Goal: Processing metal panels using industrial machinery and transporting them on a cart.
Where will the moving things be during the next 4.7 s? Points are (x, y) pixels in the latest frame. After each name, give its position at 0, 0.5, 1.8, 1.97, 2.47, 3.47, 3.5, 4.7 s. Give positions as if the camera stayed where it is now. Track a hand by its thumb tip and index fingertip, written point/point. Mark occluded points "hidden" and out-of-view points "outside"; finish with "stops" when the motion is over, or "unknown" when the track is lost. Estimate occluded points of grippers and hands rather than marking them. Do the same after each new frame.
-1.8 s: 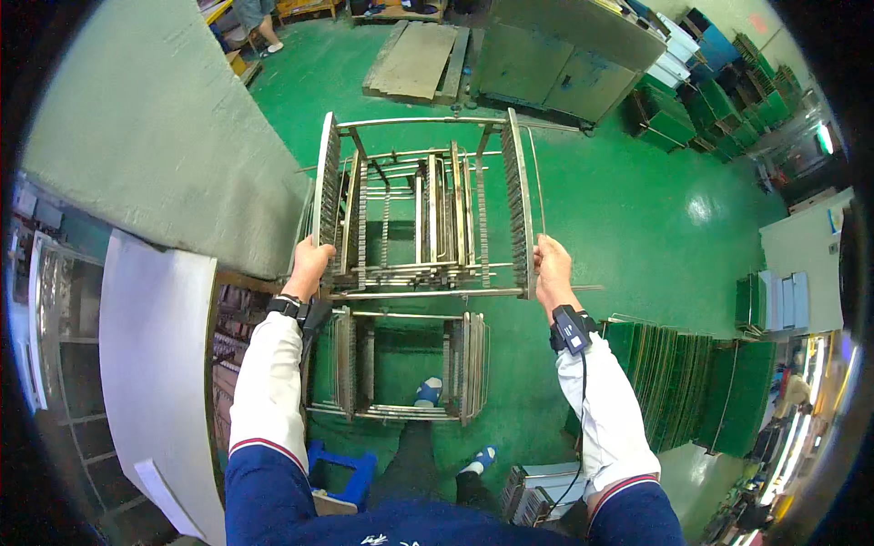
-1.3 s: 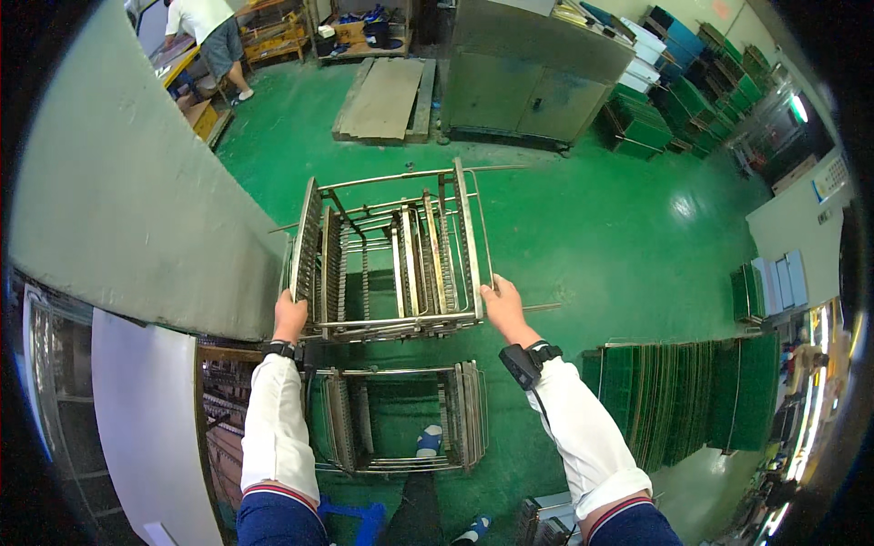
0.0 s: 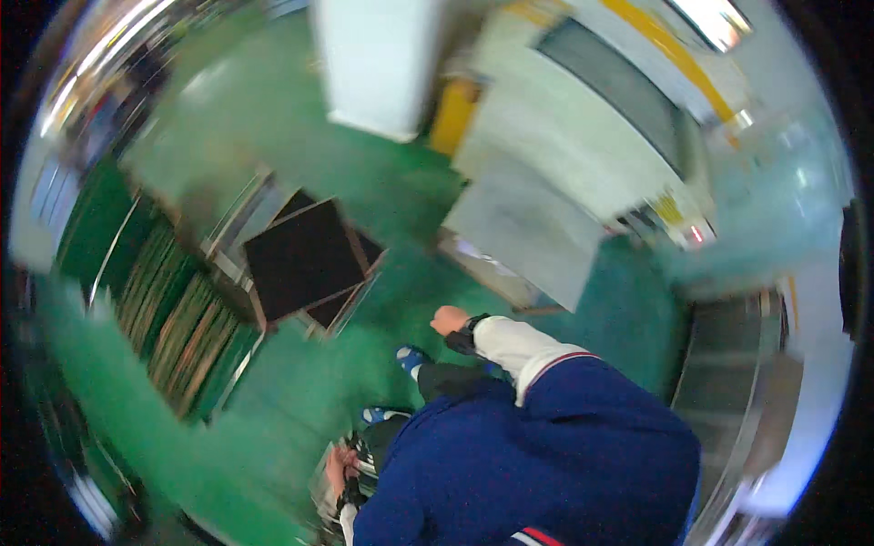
black copper-edged panel: (303, 259) (303, 259) (308, 266) (303, 263) (354, 227) (585, 276) (585, 278) (602, 199)
black copper-edged panel: (328, 273) (328, 273) (320, 263) (315, 261) (371, 226) (496, 162) (501, 159) (542, 155)
left hand: (332, 449)/(338, 447) (293, 353)/(300, 358) (281, 315)/(293, 316) (268, 310)/(283, 308) (291, 267)/(307, 268) (421, 145)/(430, 151) (427, 141)/(435, 148) (501, 146)/(503, 140)
right hand: (432, 324)/(441, 324) (466, 344)/(469, 347) (359, 282)/(368, 296) (350, 281)/(361, 299) (408, 259)/(406, 272) (593, 329)/(590, 328) (593, 330)/(590, 328) (608, 191)/(613, 196)

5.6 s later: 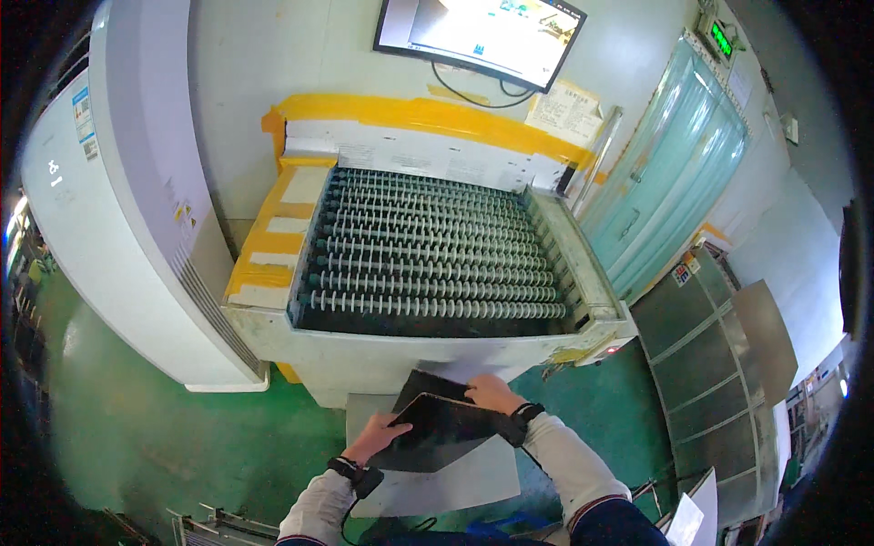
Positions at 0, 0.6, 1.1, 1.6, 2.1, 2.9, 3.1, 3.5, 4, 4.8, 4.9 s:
black copper-edged panel: (434, 386) (416, 373) (412, 403) (414, 421) (441, 407) (442, 406) (438, 416) (448, 435) (459, 431) stops
black copper-edged panel: (430, 433) (427, 409) (409, 416) (414, 429) (442, 415) (442, 412) (438, 422) (448, 440) (458, 435) stops
left hand: (408, 427)/(404, 424) (395, 404)/(389, 396) (372, 410)/(362, 396) (382, 415)/(366, 401) (408, 406)/(394, 394) (395, 409)/(380, 403) (389, 416)/(379, 411) (392, 435)/(382, 429) (385, 416)/(381, 417) (394, 432)/(384, 424) (396, 428)/(385, 423)
right hand: (464, 394)/(468, 391) (446, 381)/(451, 378) (432, 392)/(434, 388) (446, 410)/(451, 404) (465, 393)/(470, 387) (492, 394)/(493, 392) (492, 404)/(493, 402) (498, 430)/(499, 425) (523, 410)/(513, 411) (510, 422)/(506, 419) (509, 424)/(507, 420)

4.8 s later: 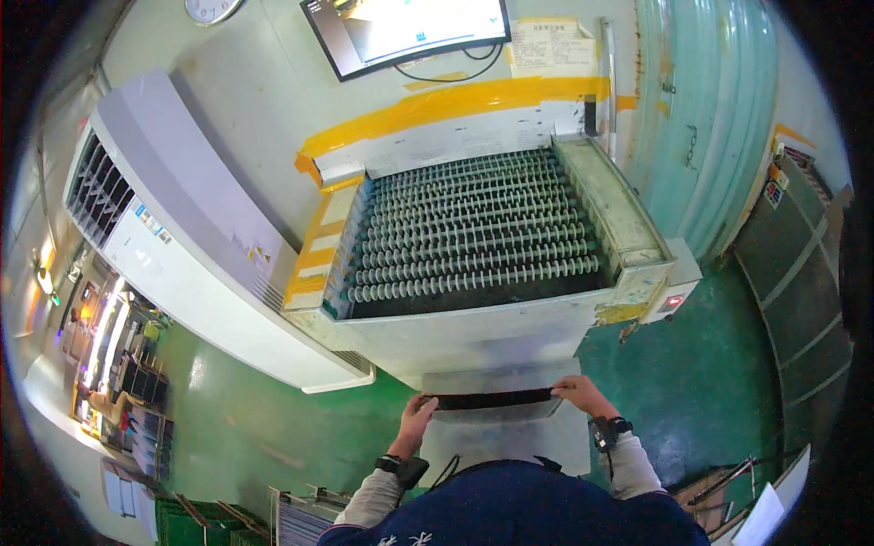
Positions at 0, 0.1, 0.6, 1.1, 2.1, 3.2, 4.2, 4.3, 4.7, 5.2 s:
left hand: (436, 402)/(432, 397) (436, 398)/(433, 395) (434, 402)/(437, 402) (436, 407)/(439, 407) (436, 414)/(440, 412) (434, 404)/(439, 405) stops
right hand: (555, 393)/(554, 390) (554, 395)/(554, 391) (554, 402)/(552, 397) (553, 408)/(552, 402) (552, 413)/(552, 408) (552, 404)/(551, 400) stops

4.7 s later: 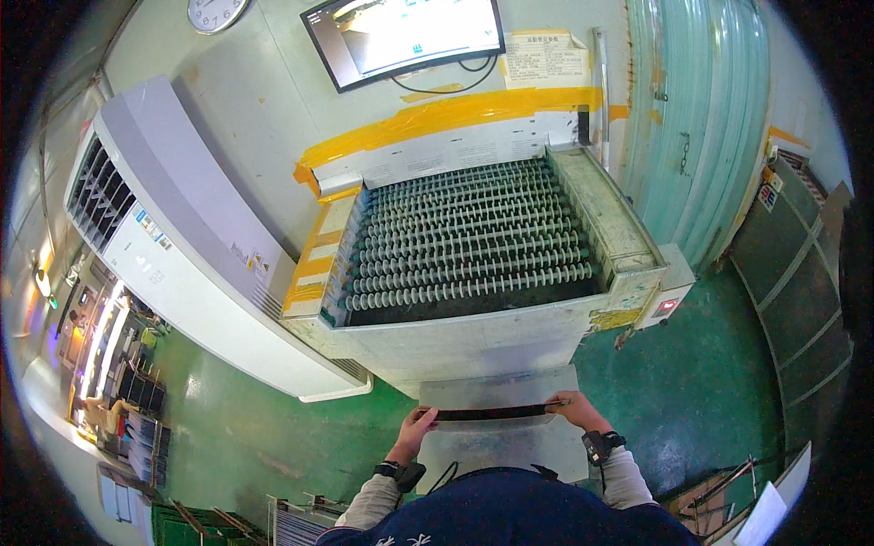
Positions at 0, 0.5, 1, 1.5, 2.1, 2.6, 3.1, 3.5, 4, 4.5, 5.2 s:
black copper-edged panel: (492, 411) (493, 411) (490, 412) (490, 413) (485, 410) (487, 412) (488, 412) (489, 414) (480, 400) (480, 312) (478, 299)
black copper-edged panel: (492, 414) (493, 414) (490, 414) (491, 416) (486, 413) (488, 415) (488, 416) (488, 429) (491, 440) stops
left hand: (432, 410)/(435, 412) (432, 410)/(436, 410) (429, 412)/(433, 411) (425, 408)/(429, 410) (422, 406)/(426, 408) (427, 408)/(430, 409) (427, 410)/(432, 409) (433, 422)/(419, 403) (431, 444)/(427, 430) (435, 441)/(437, 432) (435, 436)/(437, 427)
right hand: (547, 410)/(547, 406) (548, 410)/(547, 405) (547, 410)/(546, 406) (542, 410)/(542, 404) (540, 407)/(540, 404) (544, 409)/(544, 405) (546, 410)/(545, 406) (545, 404)/(544, 401) (537, 376)/(536, 370) (586, 330)/(573, 323) (549, 336)/(546, 338)

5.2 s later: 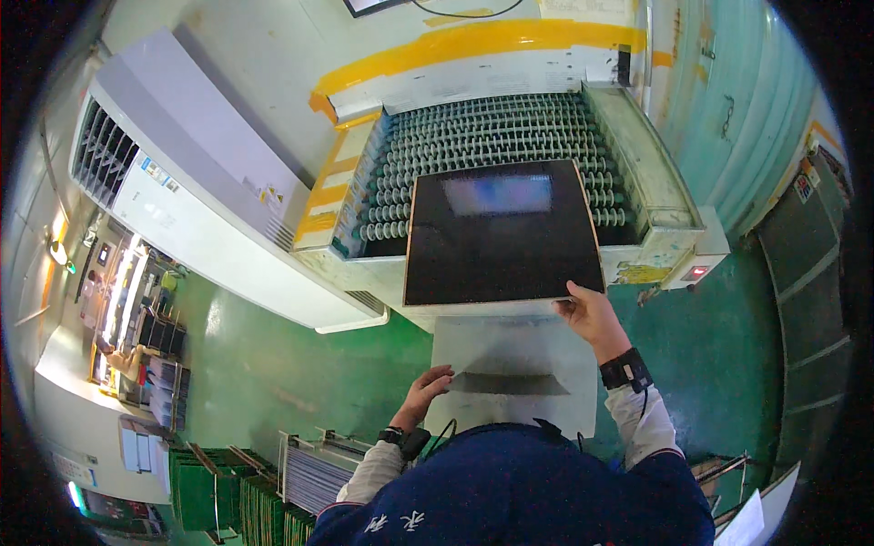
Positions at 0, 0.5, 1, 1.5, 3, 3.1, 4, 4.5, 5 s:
black copper-edged panel: (501, 235) (490, 221) (490, 210) (489, 210) (487, 209) stops
right hand: (574, 284)/(570, 285) (557, 260)/(550, 265) (556, 250)/(546, 258) stops

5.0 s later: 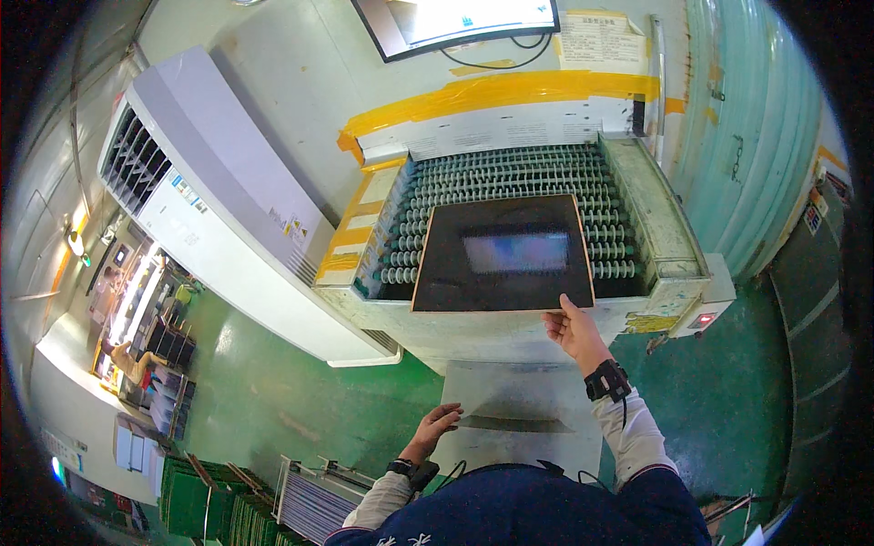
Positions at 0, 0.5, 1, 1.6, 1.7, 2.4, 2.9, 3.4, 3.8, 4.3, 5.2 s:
black copper-edged panel: (504, 254) (504, 245) (502, 235) (504, 232) (504, 232) hidden hidden hidden (504, 234) hidden hidden
right hand: (564, 296)/(552, 311) (540, 284)/(541, 293) (517, 304)/(524, 268) (518, 297)/(526, 265) (518, 297)/(526, 265) unknown

